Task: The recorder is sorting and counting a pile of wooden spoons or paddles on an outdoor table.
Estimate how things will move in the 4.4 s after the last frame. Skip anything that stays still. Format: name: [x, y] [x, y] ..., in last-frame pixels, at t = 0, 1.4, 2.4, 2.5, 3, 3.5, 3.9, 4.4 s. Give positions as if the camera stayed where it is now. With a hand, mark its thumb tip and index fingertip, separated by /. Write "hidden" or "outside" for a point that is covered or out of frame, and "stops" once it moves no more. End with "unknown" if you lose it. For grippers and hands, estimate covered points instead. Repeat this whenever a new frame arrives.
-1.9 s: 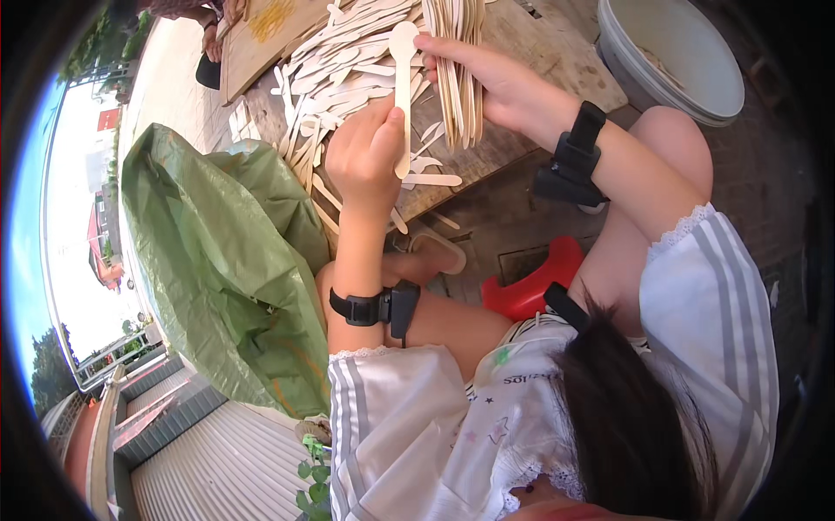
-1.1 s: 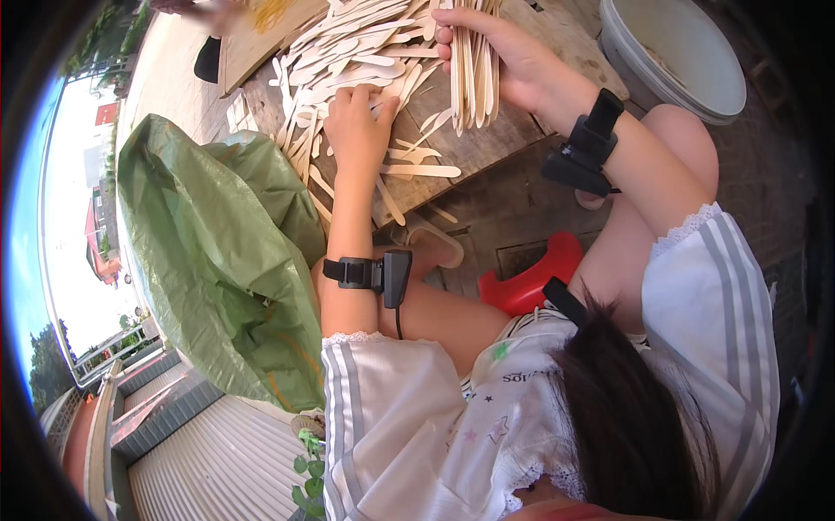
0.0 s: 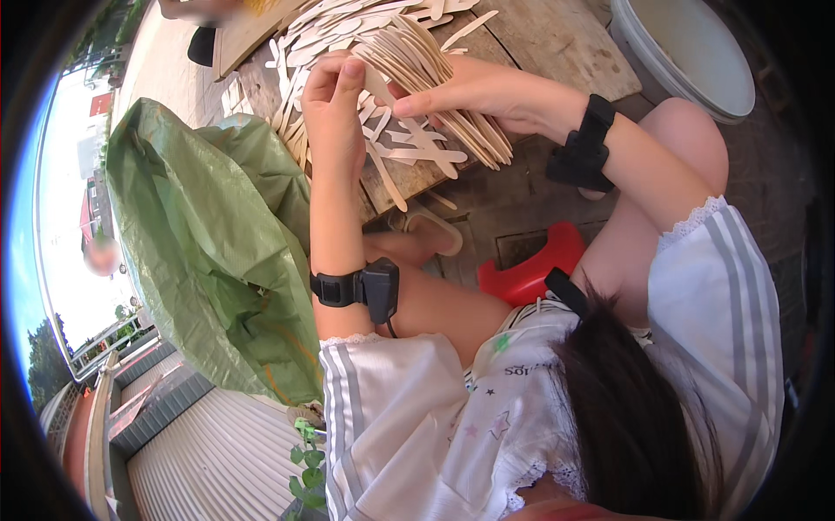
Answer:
bundle of wooden spoons: [438, 89] [465, 61] [439, 35] [441, 27] [439, 20] [428, 28] [433, 29] [511, 33]
wooden spoon: hidden [431, 51] [386, 27] [404, 24] [388, 19] [365, 28] [417, 34] hidden
left hand: [353, 61]/[361, 67] [430, 112]/[436, 103] [380, 99]/[376, 117] [382, 101]/[381, 116] [352, 87]/[345, 103] [357, 87]/[347, 109] [400, 87]/[386, 98] [371, 89]/[369, 72]
right hand: [396, 118]/[396, 111] [433, 12]/[406, 25] outside/[380, 3] outside outside [390, 9]/[376, 12] [391, 17]/[374, 16] outside/[480, 5]

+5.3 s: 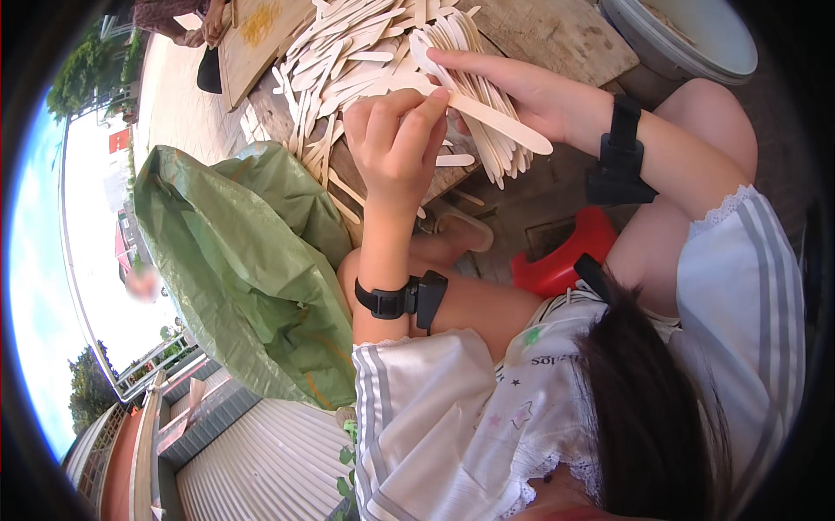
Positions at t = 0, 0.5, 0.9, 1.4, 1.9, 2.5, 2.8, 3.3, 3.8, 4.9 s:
bundle of wooden spoons: [476, 94] [469, 98] [465, 96] [486, 74] [482, 54] [450, 85] [463, 55] [476, 54] [462, 62] [461, 71]
wooden spoon: hidden hidden hidden hidden [389, 76] [417, 98] hidden hidden hidden hidden
wooden spoon: hidden hidden hidden hidden hidden hidden [382, 73] [390, 65] [428, 63] hidden
left hand: [445, 108]/[446, 91] [440, 101]/[434, 89] [396, 93]/[383, 77] [386, 96]/[372, 83] [388, 90]/[368, 89] [395, 99]/[382, 89] [374, 90]/[363, 81] [379, 87]/[372, 89] [436, 81]/[427, 92] [377, 114]/[382, 103]
right hand: [439, 52]/[429, 74] [429, 76]/[423, 101] [429, 91]/[433, 108] [448, 68]/[445, 81] [432, 16]/[420, 20] [424, 122]/[419, 97] [413, 75]/[391, 50] [419, 31]/[402, 30] [411, 39]/[403, 30] [418, 50]/[406, 54]

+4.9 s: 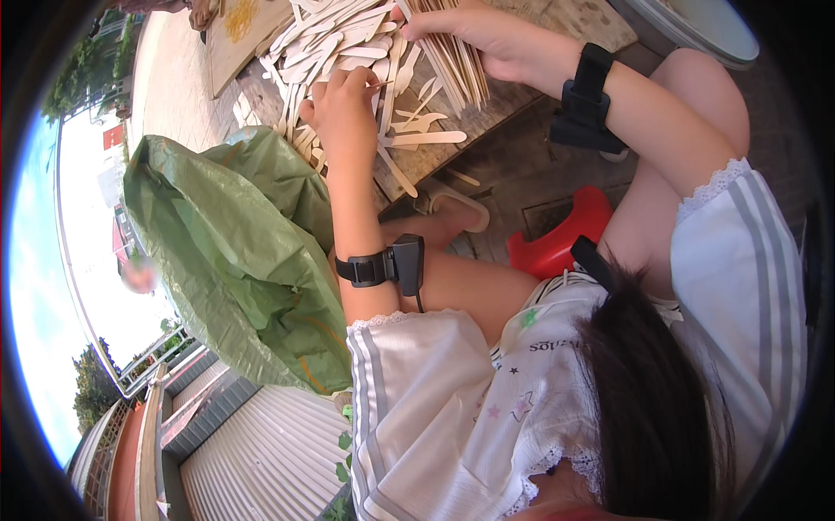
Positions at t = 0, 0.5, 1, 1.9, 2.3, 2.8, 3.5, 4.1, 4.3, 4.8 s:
bundle of wooden spoons: [450, 46] [454, 51] [465, 73] [468, 69] [469, 78] [454, 72] [438, 85] [451, 68] [445, 76] [439, 91]
wooden spoon: hidden [427, 62] [448, 78] hidden hidden hidden hidden hidden hidden hidden
wooden spoon: hidden hidden hidden hidden hidden [329, 98] [424, 98] hidden hidden hidden
wooden spoon: hidden hidden hidden hidden hidden hidden hidden [377, 101] [349, 100] [422, 97]
flat wooden utensil: [397, 171] [397, 171] [397, 171] [397, 171] [397, 171] [397, 171] [397, 171] [397, 171] [416, 177] [497, 163]
left hand: [366, 92]/[370, 81] [415, 101]/[428, 87] [437, 104]/[453, 99] [352, 90]/[345, 76] [365, 85]/[355, 84] [323, 85]/[332, 86] [391, 80]/[405, 78] [380, 106]/[372, 113] [356, 98]/[364, 105] [398, 75]/[413, 88]
right hand: [405, 25]/[392, 30] [401, 30]/[407, 41] [424, 56]/[425, 65] [429, 40]/[427, 56] [420, 51]/[407, 72] [403, 48]/[383, 64] [383, 65]/[371, 60] [401, 30]/[387, 37] [396, 39]/[382, 36] [379, 62]/[368, 62]

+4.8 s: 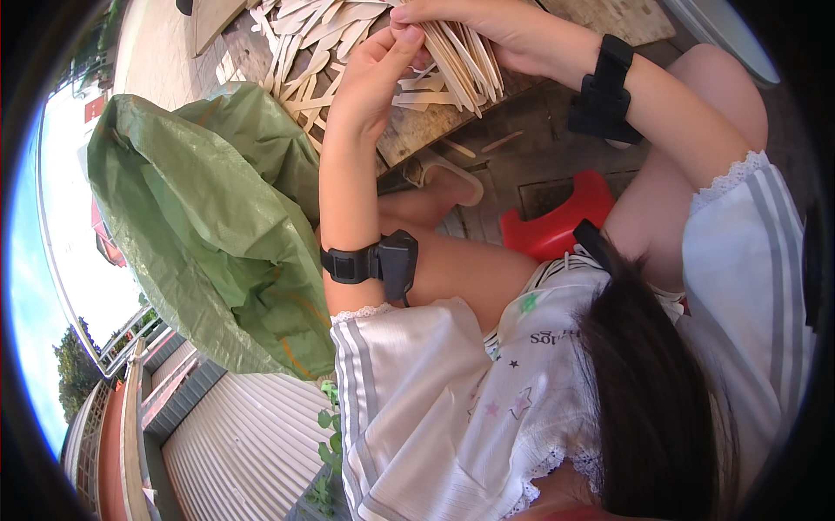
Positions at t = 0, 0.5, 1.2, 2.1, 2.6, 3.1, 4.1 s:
bundle of wooden spoons: [459, 49] [494, 23] [489, 22] [502, 34] [512, 21] [521, 19] [479, 34]
wooden spoon: hidden hidden hidden hidden [382, 35] [347, 76] hidden
left hand: [409, 29]/[423, 45] [336, 57]/[327, 46] [320, 72]/[326, 83] [385, 40]/[370, 33] [379, 49]/[359, 53] [338, 80]/[337, 66] [362, 44]/[344, 42]
right hand: [394, 9]/[378, 11] outside outside outside/[452, 3] outside outside outside

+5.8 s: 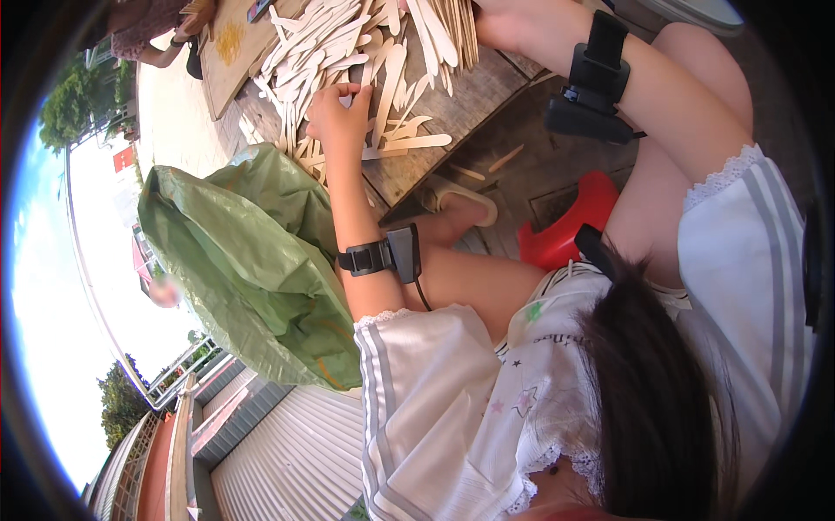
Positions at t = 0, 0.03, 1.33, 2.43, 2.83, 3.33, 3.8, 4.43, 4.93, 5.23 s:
bundle of wooden spoons: [444, 26] [440, 23] [413, 56] [446, 17] [429, 22] [396, 43] [395, 100] [428, 63] stops
wooden spoon: hidden hidden hidden hidden [351, 112] [366, 133] hidden hidden hidden hidden
wooden spoon: hidden hidden hidden hidden hidden hidden hidden hidden [318, 81] [350, 97]
left hand: [368, 90]/[355, 92] [367, 94]/[355, 96] [417, 91]/[432, 99] [336, 106]/[329, 108] [358, 101]/[352, 110] [301, 134]/[300, 131] [344, 93]/[327, 85] [354, 82]/[344, 73] [321, 93]/[311, 89] [370, 118]/[364, 118]
right hand: outside outside [379, 72]/[367, 53] [391, 6]/[386, 16] [389, 11]/[387, 19] [368, 61]/[368, 52] [374, 122]/[360, 105] [382, 54]/[382, 58] [364, 42]/[359, 40] [379, 43]/[378, 50]

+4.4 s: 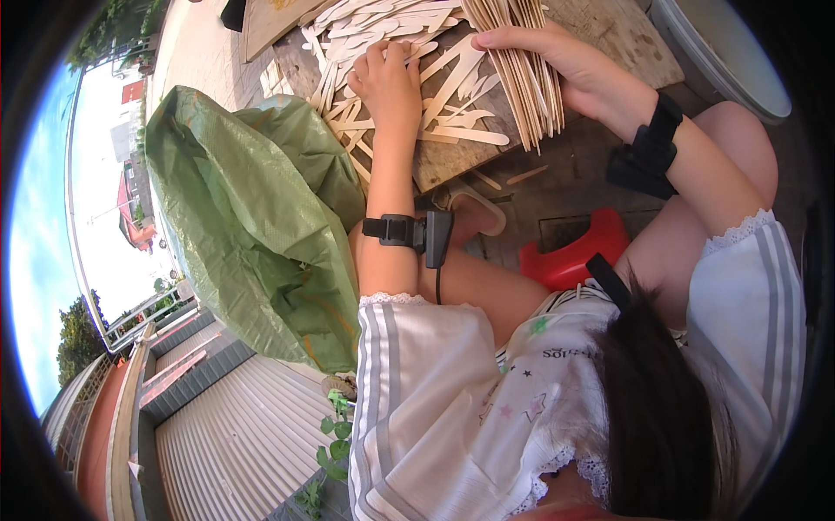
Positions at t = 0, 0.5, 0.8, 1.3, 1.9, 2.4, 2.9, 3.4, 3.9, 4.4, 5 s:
bundle of wooden spoons: [519, 63] [516, 57] [517, 61] [507, 70] [540, 63] [545, 72] [491, 75] [493, 77] [511, 87] [575, 62] [542, 53]
wooden spoon: hidden [391, 43] [436, 67] [475, 72] hidden hidden hidden hidden hidden hidden hidden
wooden spoon: hidden hidden hidden hidden hidden [402, 54] [393, 69] [447, 71] [457, 70] hidden hidden
left hand: [415, 58]/[408, 47] [389, 56]/[381, 49] [445, 95]/[447, 92] [488, 113]/[480, 128] [422, 67]/[410, 51] [378, 72]/[372, 77] [384, 117]/[371, 128] [463, 125]/[462, 115] [496, 146]/[489, 136] [424, 61]/[414, 60] [383, 71]/[387, 75]
right hand: [482, 38]/[472, 42] [468, 20]/[455, 17] [479, 27]/[470, 33] [466, 35]/[443, 46] [507, 21]/[487, 22] [501, 15]/[468, 18] [447, 39]/[421, 44] [445, 37]/[424, 44] [471, 69]/[430, 63] [543, 11]/[525, 14] outside

